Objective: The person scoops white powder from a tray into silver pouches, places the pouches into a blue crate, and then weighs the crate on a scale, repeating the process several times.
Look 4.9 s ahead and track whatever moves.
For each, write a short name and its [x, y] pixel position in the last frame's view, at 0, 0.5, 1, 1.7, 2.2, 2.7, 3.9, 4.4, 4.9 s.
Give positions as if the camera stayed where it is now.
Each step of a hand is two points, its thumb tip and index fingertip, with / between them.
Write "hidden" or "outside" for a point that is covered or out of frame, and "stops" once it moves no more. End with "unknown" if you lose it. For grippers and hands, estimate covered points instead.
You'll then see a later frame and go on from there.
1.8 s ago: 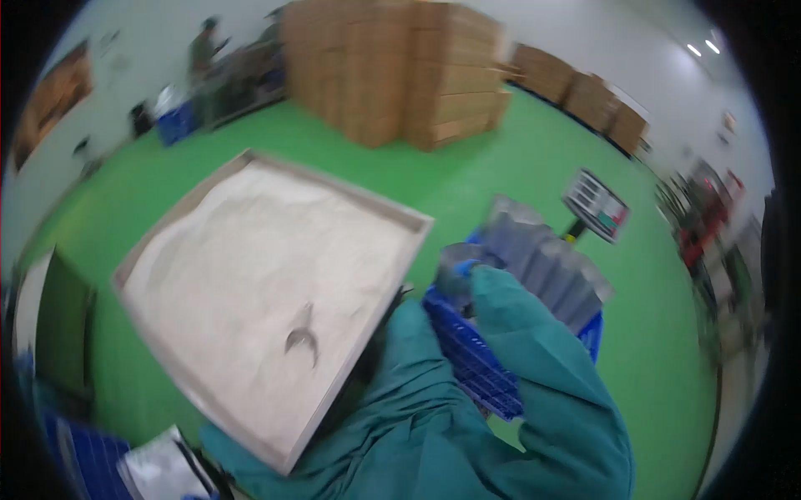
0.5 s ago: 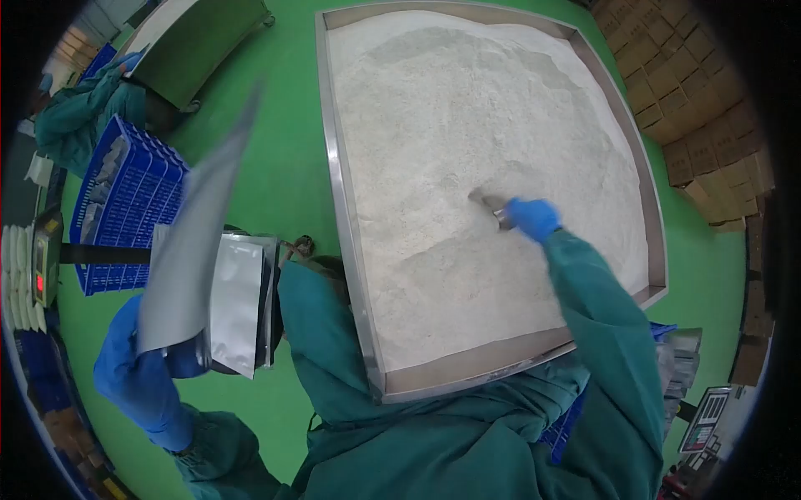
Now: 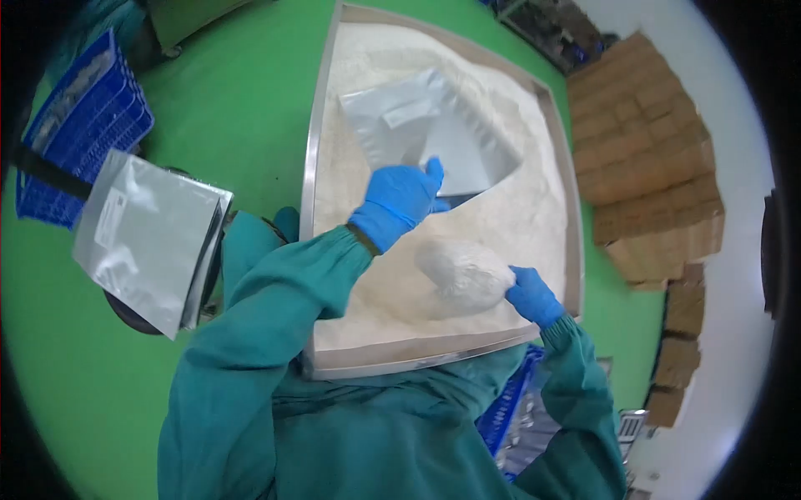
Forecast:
metal scoop: [466, 275] [531, 229] [402, 300] [538, 230] [391, 288] [450, 213] hidden [425, 259] [425, 259]
silver foil pouch: [428, 131] [447, 230] [419, 206] [426, 218] [427, 205] [415, 243] [504, 401] [522, 296] [669, 459]
left hand: [430, 201]/[429, 165] [441, 192]/[437, 194] [410, 162]/[400, 166] [421, 177]/[410, 181] [418, 174]/[408, 180] [416, 189]/[410, 195] [522, 389]/[482, 380] [384, 92]/[385, 86] [575, 280]/[569, 245]
right hand: [502, 282]/[497, 274] [568, 242]/[571, 242] [424, 288]/[428, 288] [567, 235]/[574, 238] [436, 282]/[436, 280] [505, 219]/[514, 221] [582, 391]/[574, 390] [568, 278]/[562, 272] [693, 464]/[686, 455]

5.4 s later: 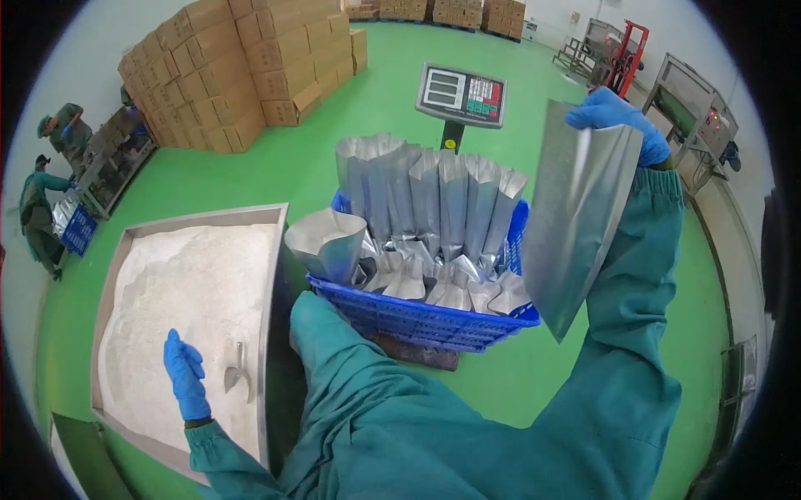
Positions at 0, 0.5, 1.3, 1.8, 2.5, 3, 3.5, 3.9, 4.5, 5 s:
metal scoop: [237, 374] [237, 374] [237, 374] [237, 374] [237, 374] [237, 374] [236, 377] [235, 379] [117, 321] [244, 402]
silver foil pouch: [578, 215] [520, 215] [528, 202] [526, 207] [522, 219] stops
left hand: [171, 335]/[185, 350] [161, 369]/[171, 380] [147, 388]/[158, 400] [145, 385]/[157, 400] [241, 375]/[170, 344] unknown
right hand: [575, 128]/[574, 121] [533, 186]/[539, 186] [552, 170]/[551, 172] [542, 168]/[547, 174] [301, 268]/[283, 270] unknown

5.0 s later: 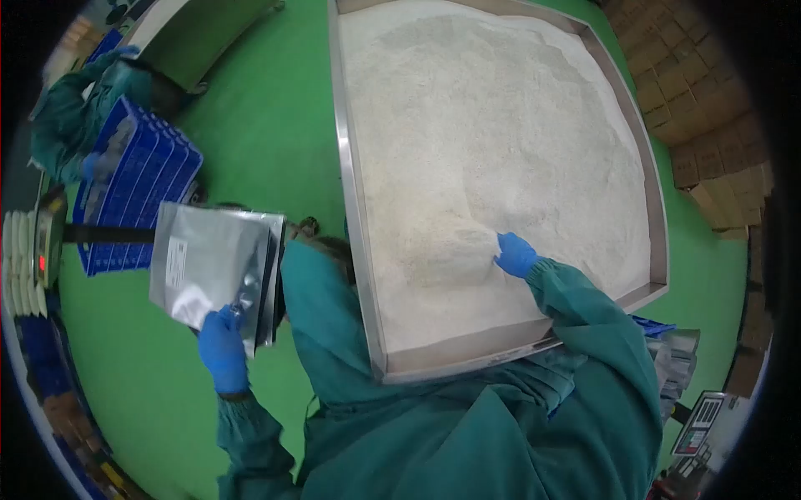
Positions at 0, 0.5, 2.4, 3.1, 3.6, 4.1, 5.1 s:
metal scoop: [463, 252] [538, 278] [590, 293] [581, 268] [583, 271] [587, 205] [542, 233]
silver foil pouch: [210, 269] [397, 74] [534, 48] [438, 116] [437, 115] [446, 109] [443, 215]
left hand: [229, 316]/[228, 317] [394, 235]/[400, 182] [508, 40]/[499, 49] [466, 185]/[467, 157] [457, 175]/[443, 170] [447, 135]/[444, 137] [516, 198]/[513, 197]
right hand: [493, 258]/[494, 241] [580, 289]/[574, 278] [605, 317]/[612, 298] [597, 299]/[607, 285] [598, 301]/[606, 287] [600, 215]/[603, 214] [567, 216]/[570, 207]

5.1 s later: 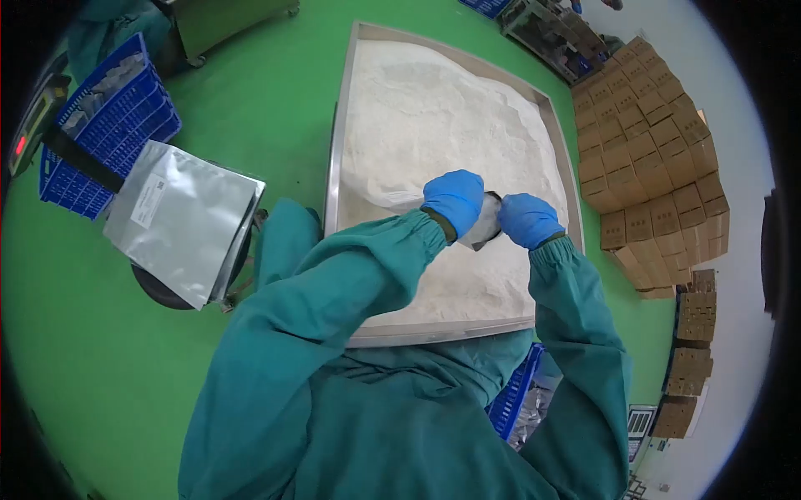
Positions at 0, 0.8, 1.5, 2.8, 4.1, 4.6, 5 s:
metal scoop: [486, 219] [460, 264] [454, 258] [437, 245] stops
silver foil pouch: [411, 203] [437, 176] [440, 176] [448, 175] [544, 387] [649, 435] [595, 413]
left hand: [470, 193]/[466, 195] [430, 150]/[421, 154] [433, 155]/[423, 157] [397, 163]/[400, 156] [508, 382]/[465, 394] [676, 438]/[674, 431] [592, 411]/[585, 407]
right hand: [503, 217]/[506, 213] [508, 252]/[505, 247] [469, 252]/[474, 253] [497, 171]/[497, 186] [574, 338]/[563, 352] [709, 432]/[709, 423] [623, 406]/[620, 406]

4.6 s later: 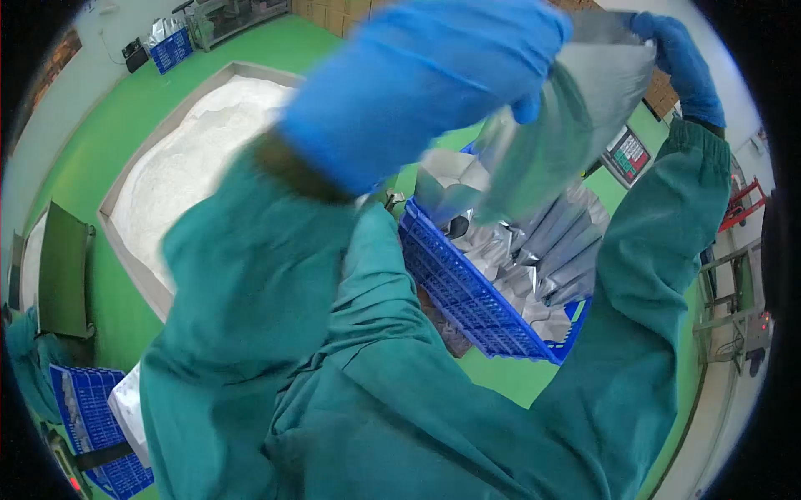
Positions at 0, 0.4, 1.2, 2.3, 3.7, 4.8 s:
silver foil pouch: [563, 125] [505, 181] [481, 190] [485, 217] [480, 202] [468, 223]
left hand: [551, 70]/[531, 70] [479, 192]/[470, 197] [457, 207]/[444, 215] [155, 265]/[163, 272] [443, 207]/[433, 211] [264, 198]/[278, 229]
right hand: [654, 26]/[641, 22] [535, 137]/[537, 140] [501, 153]/[513, 160] [449, 191]/[425, 197] [510, 198]/[497, 197] [480, 208]/[480, 207]

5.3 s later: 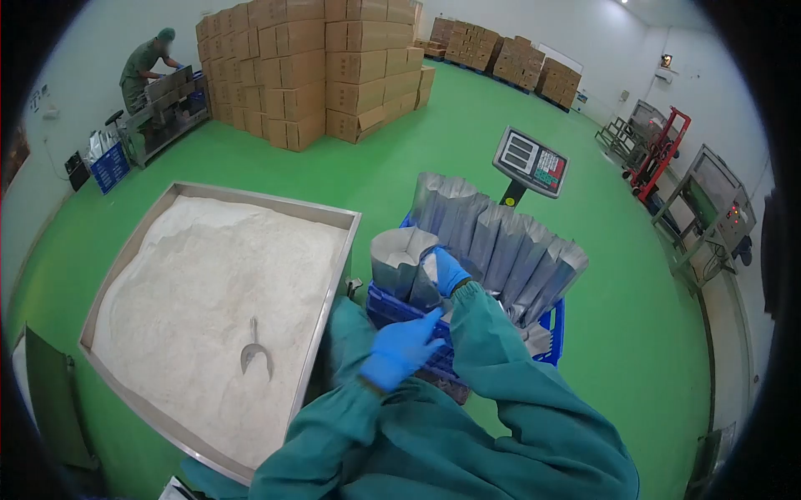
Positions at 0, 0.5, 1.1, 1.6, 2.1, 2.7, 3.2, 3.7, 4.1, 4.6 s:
metal scoop: [255, 354] [255, 354] [255, 354] [255, 354] [255, 354] [255, 354] [255, 354] [255, 354] [258, 355] [210, 294]
silver foil pouch: [427, 285] [434, 283] [428, 276] [447, 280] [434, 264] [435, 282] [435, 282] [435, 282] hidden hidden
left hand: [439, 339]/[436, 312] [434, 303]/[434, 305] [402, 307]/[402, 307] [433, 303]/[432, 304] [421, 294]/[414, 298] [425, 293]/[415, 272] [242, 361]/[200, 335] outside outside outside
right hand: [426, 266]/[428, 267] [439, 277]/[442, 280] [223, 283]/[226, 264] [451, 259]/[464, 255] [434, 235]/[443, 232] [466, 216]/[466, 228] [273, 286]/[235, 308] [266, 335]/[260, 342] [235, 350]/[238, 342] [193, 281]/[190, 279]

